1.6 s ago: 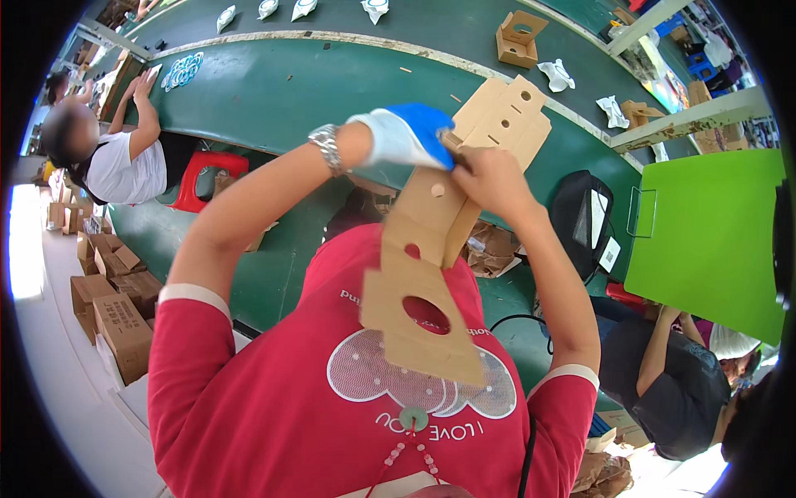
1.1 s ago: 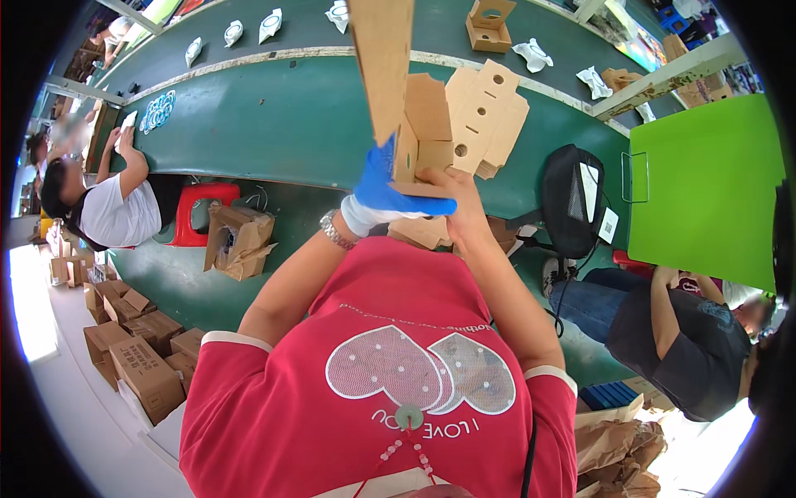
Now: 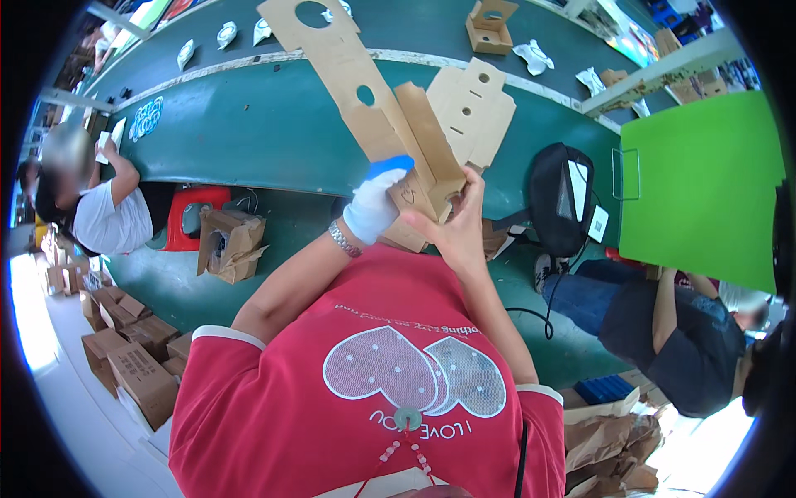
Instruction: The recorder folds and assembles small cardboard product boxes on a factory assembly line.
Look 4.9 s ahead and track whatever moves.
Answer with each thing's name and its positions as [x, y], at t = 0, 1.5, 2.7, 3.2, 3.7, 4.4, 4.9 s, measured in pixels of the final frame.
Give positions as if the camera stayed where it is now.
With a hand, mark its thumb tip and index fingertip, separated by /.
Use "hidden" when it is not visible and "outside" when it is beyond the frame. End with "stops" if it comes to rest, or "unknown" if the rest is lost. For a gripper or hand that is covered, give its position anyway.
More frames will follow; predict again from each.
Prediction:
brown cardboard box with round cutouts: [398, 143] [362, 169] [436, 137] [446, 154] [410, 169] [404, 195] [408, 203]
left hand: [395, 168]/[410, 156] [358, 177]/[346, 149] [348, 145]/[358, 125] [460, 191]/[452, 122] [432, 205]/[407, 149] [404, 200]/[401, 152] [406, 196]/[432, 156]
right hand: [410, 215]/[454, 164] [396, 175]/[401, 167] [446, 156]/[450, 164] [440, 169]/[450, 166] [440, 173]/[453, 165] [428, 176]/[434, 164] [427, 178]/[435, 168]

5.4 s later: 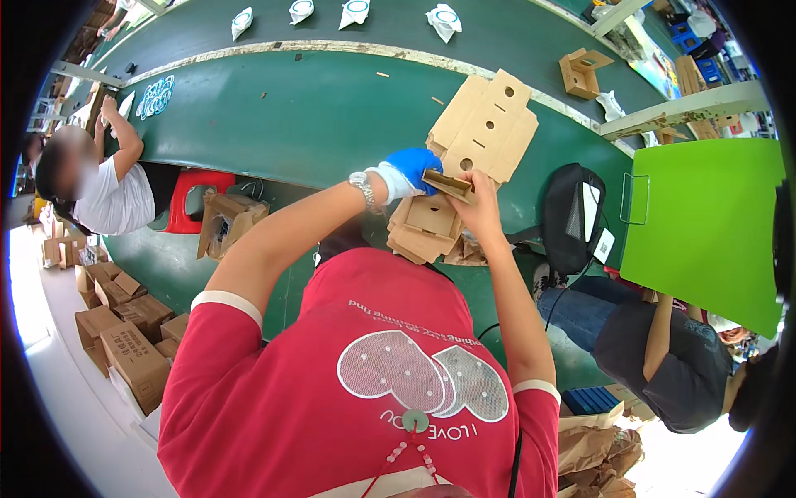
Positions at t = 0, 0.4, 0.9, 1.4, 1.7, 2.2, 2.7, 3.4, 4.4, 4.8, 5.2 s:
brown cardboard box with round cutouts: [438, 205] [396, 139] [569, 90] stops
brown cardboard box with round cutouts: [481, 137] [481, 137] [481, 137] [474, 137] [478, 155] [434, 161] [407, 212] [389, 244] [411, 266] [412, 146] [405, 169]
left hand: [432, 191]/[437, 174] [427, 161]/[420, 145] [399, 165]/[393, 151] [419, 220]/[417, 199] [454, 212]/[425, 193] [409, 144]/[433, 161] [386, 156]/[392, 143] [375, 160]/[393, 170] [423, 193]/[420, 181] [386, 135]/[403, 106] [444, 229]/[441, 167]
right hand: [456, 200]/[459, 180] [452, 172]/[459, 162] [549, 76]/[545, 81] [444, 220]/[456, 215] [468, 228]/[476, 220] [481, 165]/[461, 181] [478, 134]/[454, 121] [422, 165]/[414, 159] [429, 193]/[437, 174] [478, 157]/[481, 170] [443, 186]/[438, 181]

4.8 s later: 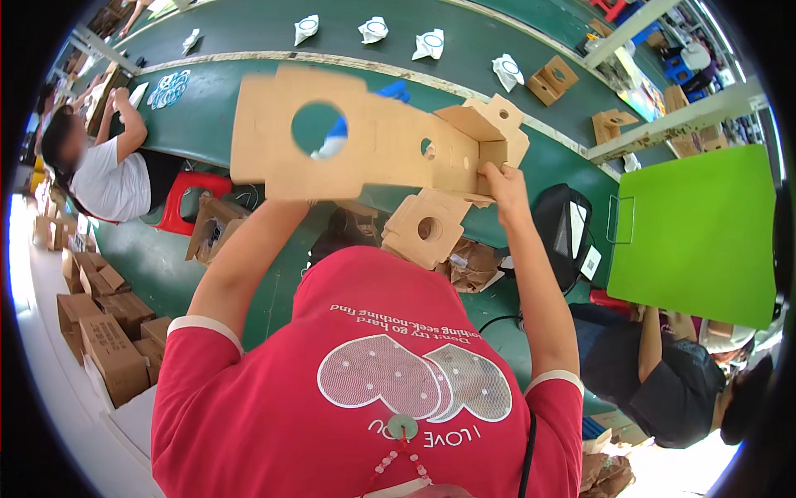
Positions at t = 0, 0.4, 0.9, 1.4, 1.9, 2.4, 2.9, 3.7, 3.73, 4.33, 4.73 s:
brown cardboard box with round cutouts: [417, 147] [410, 156] [406, 157] [362, 220] [377, 211] [399, 219] [403, 245] [439, 182] [441, 180] [451, 175] [442, 209]
left hand: [394, 134]/[412, 112] [441, 226]/[442, 169] [394, 158]/[404, 152] [345, 199]/[350, 186] [367, 206]/[380, 197] [388, 202]/[369, 168] [393, 202]/[401, 201] [420, 223]/[407, 155] [432, 222]/[421, 150] [461, 216]/[448, 157] [428, 217]/[434, 167]
right hand: [475, 169]/[477, 183] [442, 191]/[437, 188] [427, 216]/[461, 180] [400, 209]/[378, 208] [408, 193]/[391, 193] [420, 215]/[428, 197] [433, 207]/[420, 220] [461, 188]/[472, 186] [460, 188]/[471, 185] [462, 191]/[472, 192] [443, 199]/[448, 194]

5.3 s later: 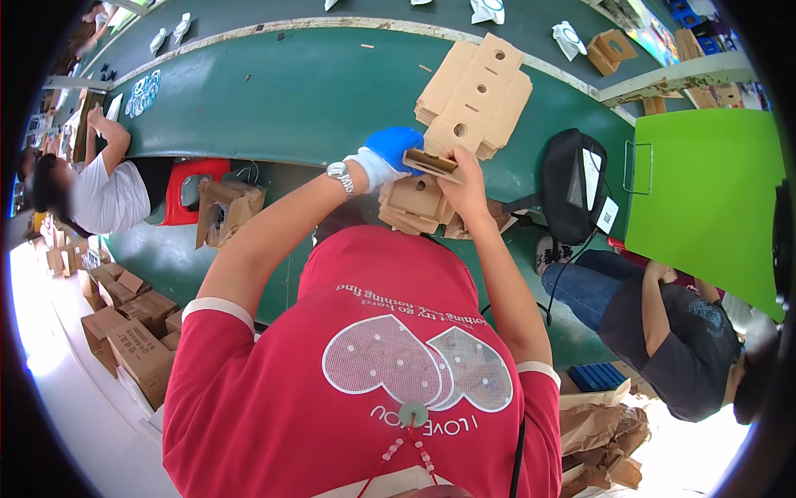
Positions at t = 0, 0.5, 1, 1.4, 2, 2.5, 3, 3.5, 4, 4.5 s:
brown cardboard box with round cutouts: [423, 187] [420, 142] outside stops
brown cardboard box with round cutouts: [473, 106] [473, 106] [473, 106] [466, 110] [455, 120] [399, 159] [371, 176] [431, 200] [426, 207] [392, 210]
left hand: [418, 169]/[420, 151] [398, 157]/[395, 142] outside/[357, 2] [401, 183]/[397, 165] [425, 155]/[449, 174] [353, 119]/[358, 104] [335, 124]/[361, 107] [393, 132]/[412, 132] [402, 131]/[413, 125] [367, 148]/[366, 136]
right hand: [442, 175]/[447, 159] [438, 143]/[453, 137] [469, 175]/[477, 172] [424, 206]/[457, 193] [471, 160]/[457, 174] [495, 130]/[449, 121] [424, 157]/[434, 107] [439, 154]/[446, 120] [454, 134]/[437, 133] [431, 141]/[415, 148]

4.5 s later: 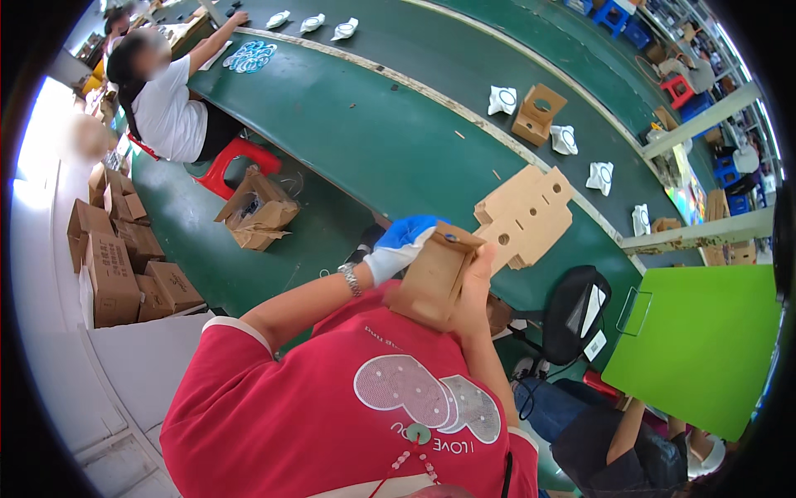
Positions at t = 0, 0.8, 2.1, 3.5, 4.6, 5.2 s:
brown cardboard box with round cutouts: [435, 276] [423, 272] [464, 253] [453, 289] [500, 242] [479, 259]
left hand: [434, 219]/[435, 209] [449, 209]/[462, 194] [433, 240]/[445, 229] [458, 254]/[455, 247] [492, 272]/[499, 221] [464, 252]/[470, 233]
right hand: [484, 235]/[468, 236] [477, 233]/[487, 229] [487, 269]/[480, 241] [463, 270]/[474, 260] [496, 251]/[508, 252] [492, 257]/[490, 243]

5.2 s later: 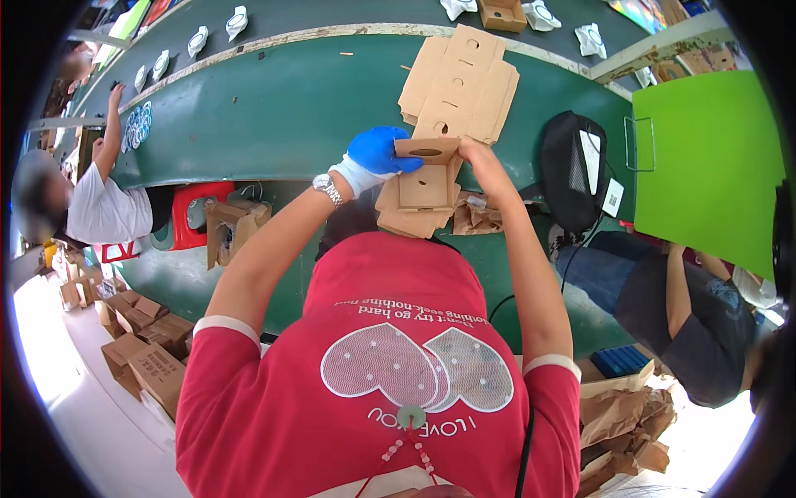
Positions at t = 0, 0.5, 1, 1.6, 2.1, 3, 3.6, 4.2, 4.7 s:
brown cardboard box with round cutouts: [427, 172] [421, 175] [421, 123] outside stops
brown cardboard box with round cutouts: [455, 100] [455, 100] [455, 100] [455, 100] [453, 97] [348, 180] [395, 228] [430, 206] [431, 210]
left hand: [415, 168]/[411, 144] [421, 164]/[423, 149] [412, 152]/[408, 127] [376, 5]/[370, 10] [417, 191]/[400, 171] [311, 110]/[323, 100] [357, 157]/[356, 120] [408, 160]/[420, 150] [405, 140]/[400, 110]
right hand: [447, 158]/[439, 143] [440, 172]/[443, 156] [439, 139]/[450, 135] [432, 200]/[470, 189] [438, 200]/[472, 186] [432, 166]/[389, 164] [434, 181]/[443, 109] [485, 176]/[479, 137] [471, 150]/[467, 127]

